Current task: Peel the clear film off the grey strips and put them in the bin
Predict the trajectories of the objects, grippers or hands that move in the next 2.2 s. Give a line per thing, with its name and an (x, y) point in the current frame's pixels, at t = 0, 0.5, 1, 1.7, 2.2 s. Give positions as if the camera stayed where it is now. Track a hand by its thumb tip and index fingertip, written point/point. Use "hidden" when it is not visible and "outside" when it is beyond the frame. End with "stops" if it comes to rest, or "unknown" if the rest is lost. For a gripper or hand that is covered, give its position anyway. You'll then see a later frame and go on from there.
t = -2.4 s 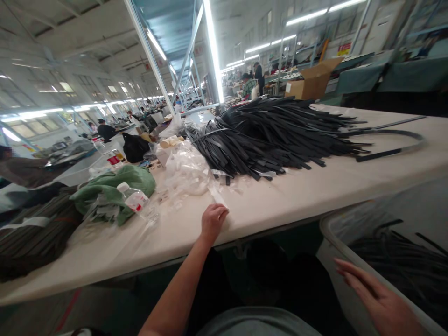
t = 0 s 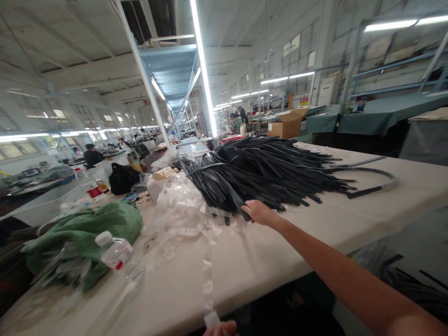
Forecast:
dark grey strip: (239, 204) (277, 305) outside outside outside
dark grey strip: (242, 203) (283, 308) outside outside outside
clear film sleeve: hidden (228, 250) (233, 276) (210, 283) (210, 295)

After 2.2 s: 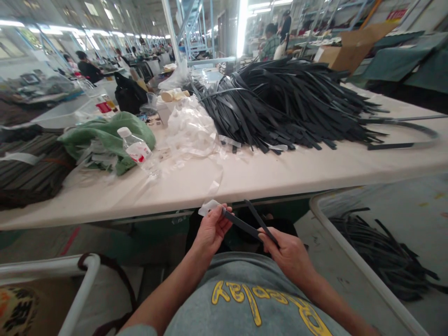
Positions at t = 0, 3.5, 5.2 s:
dark grey strip: (246, 228) (267, 271) hidden
dark grey strip: (265, 229) (438, 324) hidden
clear film sleeve: (216, 187) (258, 256) hidden
left hand: (223, 206)/(225, 207) (261, 184)/(261, 178) (178, 171)/(176, 167)
right hand: (258, 233)/(255, 236) (394, 307)/(356, 293) unknown

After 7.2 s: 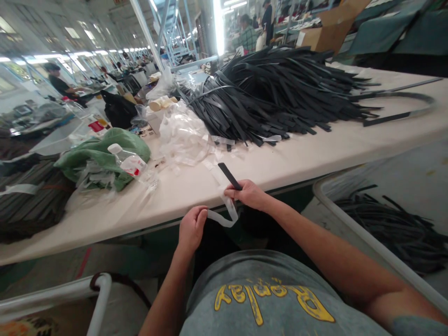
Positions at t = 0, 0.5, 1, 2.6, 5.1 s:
dark grey strip: (230, 177) (236, 173) (265, 168) (294, 249) (298, 248)
clear film sleeve: (228, 207) (237, 201) (251, 193) (221, 190) (251, 201)
left hand: (208, 210)/(211, 208) (253, 227)/(251, 225) (258, 218)/(256, 222) (256, 211)/(256, 214) (316, 266)/(311, 266)
right hand: (223, 194)/(226, 199) (231, 185)/(232, 189) (254, 181)/(251, 191) unknown

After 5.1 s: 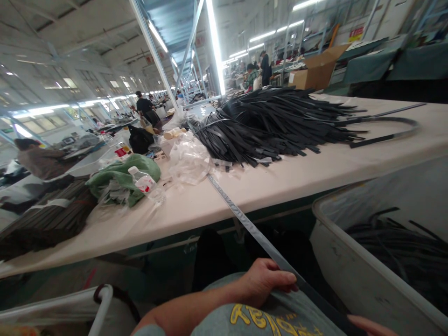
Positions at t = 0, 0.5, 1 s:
dark grey strip: (281, 261) (284, 248) (241, 245)
clear film sleeve: (239, 216) (258, 223) (246, 255)
left hand: (295, 278)/(295, 281) (304, 274)/(312, 279) (210, 181)/(214, 178)

